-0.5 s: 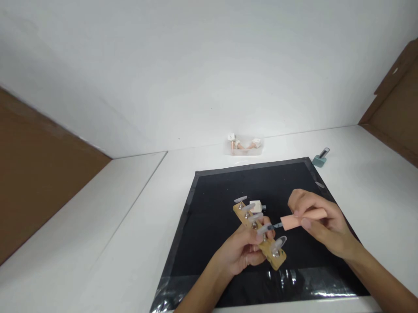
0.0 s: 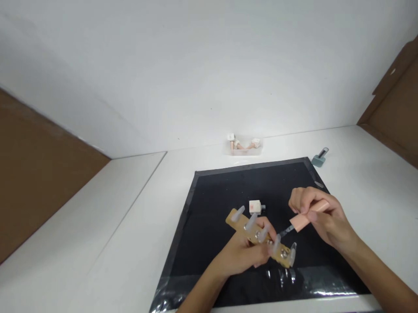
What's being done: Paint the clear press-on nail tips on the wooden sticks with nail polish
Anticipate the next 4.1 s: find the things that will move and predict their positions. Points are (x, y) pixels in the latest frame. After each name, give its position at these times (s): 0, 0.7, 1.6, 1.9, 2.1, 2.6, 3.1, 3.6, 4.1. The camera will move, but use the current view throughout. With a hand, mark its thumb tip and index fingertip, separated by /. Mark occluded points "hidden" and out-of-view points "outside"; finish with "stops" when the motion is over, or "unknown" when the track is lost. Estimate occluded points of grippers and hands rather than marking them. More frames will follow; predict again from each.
peach nail polish brush cap: (306, 217) (306, 227) (307, 230) (308, 222) (309, 217) (307, 218) (308, 216) (300, 223) (300, 222)
left hand: (279, 247)/(271, 244) (287, 252)/(279, 245) (288, 252)/(277, 242) (284, 254)/(276, 246) (282, 254)/(274, 247) (281, 252)/(272, 246) (276, 249)/(270, 245) (279, 247)/(271, 239) (278, 247)/(271, 241)
right hand: (307, 212)/(305, 218) (303, 224)/(307, 235) (308, 232)/(310, 241) (303, 217)/(309, 227) (306, 213)/(310, 223) (304, 212)/(307, 222) (306, 212)/(305, 221) (303, 221)/(299, 229) (303, 221)/(300, 229)

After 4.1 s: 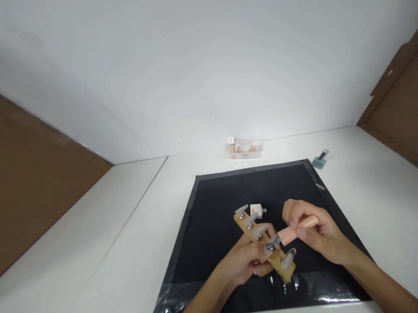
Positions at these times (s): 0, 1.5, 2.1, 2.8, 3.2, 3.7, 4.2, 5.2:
wooden stand with clear nail tips: (264, 244) (259, 236) (256, 237) (261, 236) (260, 237) (244, 227) (229, 222) (233, 220)
peach nail polish brush cap: (296, 230) (297, 219) (301, 214) (297, 221) (297, 220) (293, 198) (281, 205) (279, 210)
left hand: (275, 254)/(268, 248) (277, 239)/(267, 234) (272, 240)/(267, 232) (277, 239)/(269, 236) (275, 241)/(270, 235) (260, 238)/(258, 219) (246, 224)/(249, 210) (253, 224)/(253, 210)
right hand: (298, 229)/(296, 236) (295, 215)/(295, 220) (304, 209)/(301, 216) (296, 217)/(296, 224) (298, 216)/(295, 222) (292, 192)/(291, 197) (275, 204)/(275, 212) (279, 214)/(275, 214)

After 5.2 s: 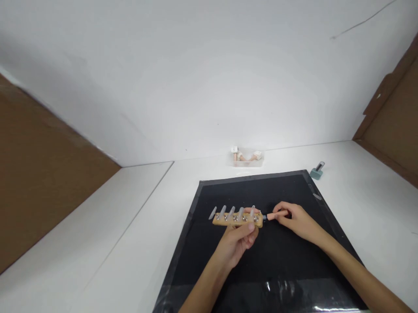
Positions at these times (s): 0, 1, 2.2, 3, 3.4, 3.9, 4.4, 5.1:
peach nail polish brush cap: (278, 215) (281, 214) (276, 222) (279, 223) (280, 220) (284, 207) (282, 212) (285, 216)
left hand: (255, 222)/(255, 213) (253, 224)/(254, 216) (257, 224)/(257, 216) (256, 223)/(255, 217) (257, 225)/(256, 216) (258, 224)/(256, 217) (266, 228)/(260, 221) (266, 226)/(259, 221)
right hand: (278, 218)/(274, 218) (280, 213)/(279, 216) (278, 217)/(274, 226) (281, 223)/(276, 227) (285, 221)/(280, 224) (284, 208)/(279, 208) (286, 212)/(276, 207) (288, 220)/(276, 219)

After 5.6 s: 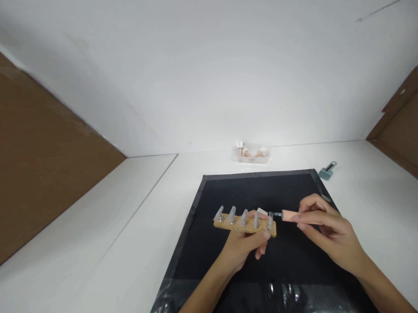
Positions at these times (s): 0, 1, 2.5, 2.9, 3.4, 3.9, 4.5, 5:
wooden stand with clear nail tips: (245, 223) (248, 226) (248, 226) (249, 226) (251, 229) (253, 232) (256, 237) (257, 238)
peach nail polish brush cap: (299, 217) (293, 225) (295, 222) (300, 225) (314, 220) (310, 220) (312, 217) (314, 220)
left hand: (274, 231)/(265, 222) (279, 233)/(270, 224) (279, 235)/(269, 226) (277, 236)/(268, 227) (280, 239)/(273, 228) (285, 248)/(275, 234) (288, 252)/(279, 238) (289, 253)/(281, 239)
right hand: (300, 221)/(290, 223) (291, 218)/(281, 225) (293, 225)/(293, 225) (298, 223)/(296, 235) (323, 219)/(310, 217) (312, 218)/(305, 221) (309, 213)/(308, 223) (312, 214)/(308, 222)

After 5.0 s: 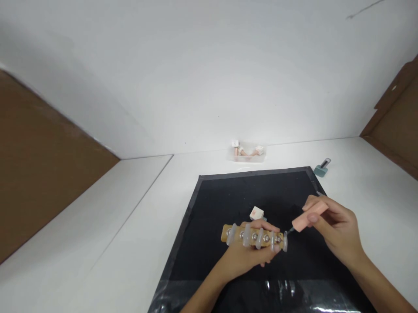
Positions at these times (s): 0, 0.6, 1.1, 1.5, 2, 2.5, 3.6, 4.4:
wooden stand with clear nail tips: (253, 237) (260, 241) (261, 241) (261, 241) (262, 242) (255, 234) (253, 228) (253, 230)
peach nail polish brush cap: (308, 217) (304, 231) (303, 230) (305, 228) (307, 228) (320, 213) (315, 231) (317, 214)
left hand: (285, 250)/(278, 236) (285, 251)/(284, 240) (284, 250)/(284, 242) (283, 253)/(284, 242) (284, 256)/(285, 247) (287, 254)/(277, 237) (277, 244)/(275, 233) (274, 245)/(272, 236)
right hand: (306, 211)/(303, 219) (295, 226)/(302, 244) (294, 224)/(303, 241) (295, 221)/(304, 240) (296, 218)/(306, 240) (316, 205)/(317, 216) (322, 235)/(311, 229) (323, 214)/(314, 211)

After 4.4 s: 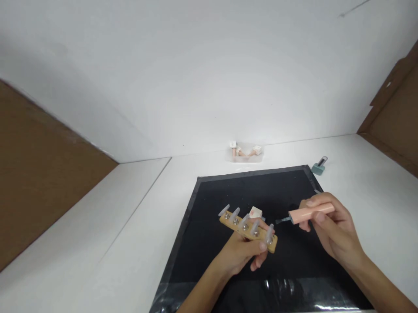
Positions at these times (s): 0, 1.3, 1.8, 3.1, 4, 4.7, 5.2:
wooden stand with clear nail tips: (248, 230) (251, 235) (254, 235) (261, 241) (257, 240) (253, 235) (259, 236)
peach nail polish brush cap: (309, 213) (304, 220) (302, 231) (309, 237) (308, 220) (309, 210) (308, 204)
left hand: (268, 245)/(267, 236) (266, 252)/(268, 245) (277, 256)/(276, 245) (289, 263)/(281, 247) (288, 261)/(278, 245) (279, 254)/(275, 240) (284, 255)/(282, 238)
right hand: (315, 213)/(306, 210) (298, 217)/(306, 224) (297, 228)/(306, 234) (299, 231)/(316, 241) (299, 213)/(313, 224) (303, 202)/(309, 210) (303, 198)/(309, 203)

